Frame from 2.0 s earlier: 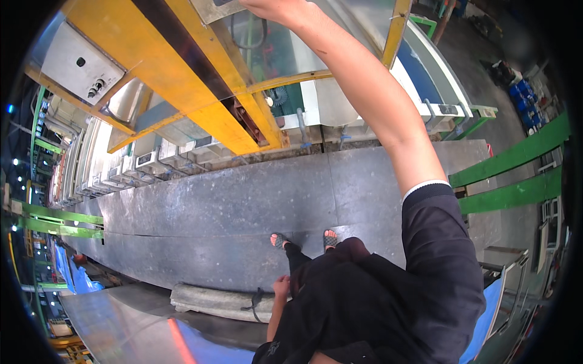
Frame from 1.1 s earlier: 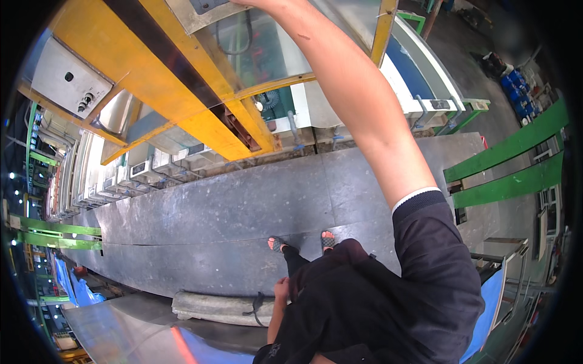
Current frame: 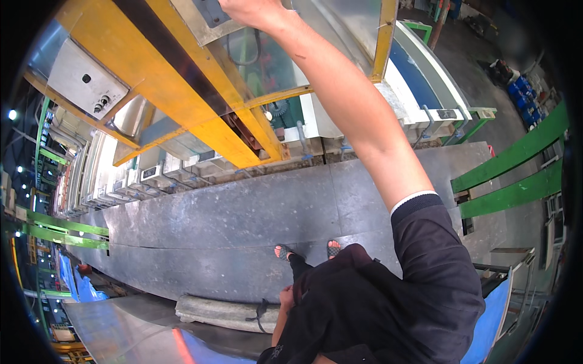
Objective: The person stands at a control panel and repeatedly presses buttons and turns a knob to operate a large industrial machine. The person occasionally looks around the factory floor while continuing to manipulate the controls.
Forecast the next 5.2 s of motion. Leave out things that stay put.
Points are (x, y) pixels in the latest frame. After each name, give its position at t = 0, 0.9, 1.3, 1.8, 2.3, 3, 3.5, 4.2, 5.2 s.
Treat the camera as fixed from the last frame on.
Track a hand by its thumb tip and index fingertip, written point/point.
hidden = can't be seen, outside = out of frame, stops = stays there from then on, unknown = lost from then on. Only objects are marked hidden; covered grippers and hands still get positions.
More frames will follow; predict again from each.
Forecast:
black joystick lever: hidden (222, 4) (222, 3) outside outside outside outside outside outside
left hand: (293, 286)/(292, 287) (293, 285)/(293, 286) (293, 284)/(292, 284) (293, 288)/(291, 289) (288, 294)/(289, 294) (268, 299)/(270, 298) (274, 303)/(275, 304) (266, 297)/(266, 298) (266, 296)/(266, 296)

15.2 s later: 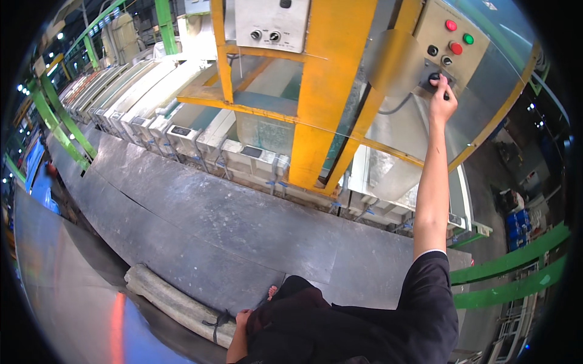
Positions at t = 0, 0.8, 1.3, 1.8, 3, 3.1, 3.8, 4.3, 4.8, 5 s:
black joystick lever: (437, 82) (437, 82) (437, 80) (432, 79) (388, 66) (385, 64) (320, 42) (269, 35) (231, 32) (228, 30)
left hand: (252, 310)/(249, 311) (251, 309)/(248, 309) (251, 308)/(249, 309) (252, 309)/(249, 309) (249, 314)/(248, 314) (249, 315)/(248, 315) (233, 297)/(234, 298) (214, 272)/(215, 274) (202, 269)/(204, 271) (192, 266)/(194, 268)
right hand: (444, 79)/(437, 78) (440, 77)/(435, 79) (437, 78)/(433, 80) (428, 72)/(428, 80) (379, 60)/(387, 61) (376, 58)/(384, 60) (305, 40)/(320, 43) (262, 31)/(270, 37) (222, 27)/(230, 33) (218, 33)/(226, 33)

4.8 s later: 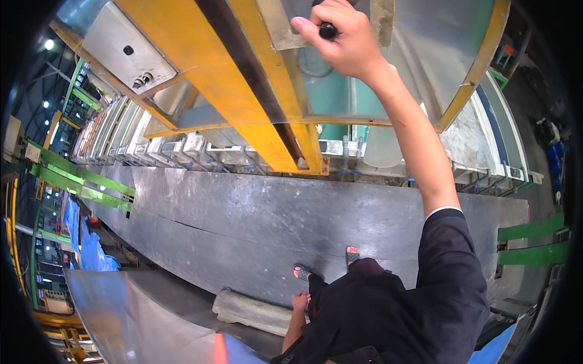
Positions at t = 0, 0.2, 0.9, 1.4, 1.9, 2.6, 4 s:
black joystick lever: (326, 28) (311, 23) (277, 19) (293, 13) (297, 14) (322, 18) (324, 17)
left hand: (304, 291)/(305, 291) (291, 290)/(293, 290) (261, 291)/(262, 290) (253, 294)/(256, 294) (254, 284)/(256, 284) (269, 292)/(270, 291) (267, 287)/(269, 288)
right hand: (303, 19)/(325, 29) (290, 30)/(302, 28) (276, 22)/(286, 27) (308, 3)/(310, 22) outside/(314, 21) (320, 8)/outside (340, 41)/(336, 41)

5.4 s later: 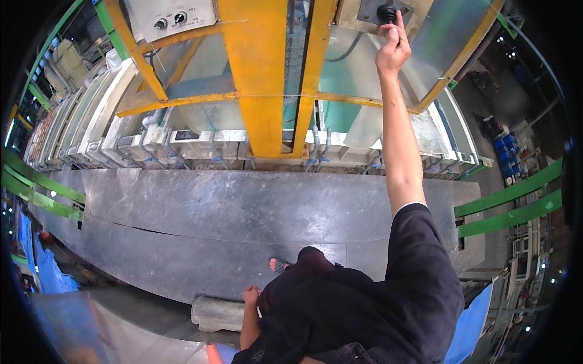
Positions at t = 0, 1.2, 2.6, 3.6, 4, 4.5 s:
black joystick lever: (388, 15) (393, 37) hidden hidden hidden hidden
left hand: (256, 286)/(258, 287) (261, 286)/(260, 287) (274, 288)/(275, 289) (275, 288)/(276, 289) (279, 281)/(279, 280) (269, 293)/(269, 294)
right hand: (396, 29)/(382, 28) (386, 34)/(392, 29) (384, 34)/(393, 26) (382, 35)/(394, 24) (409, 21)/(413, 17) (352, 286)/(356, 285)

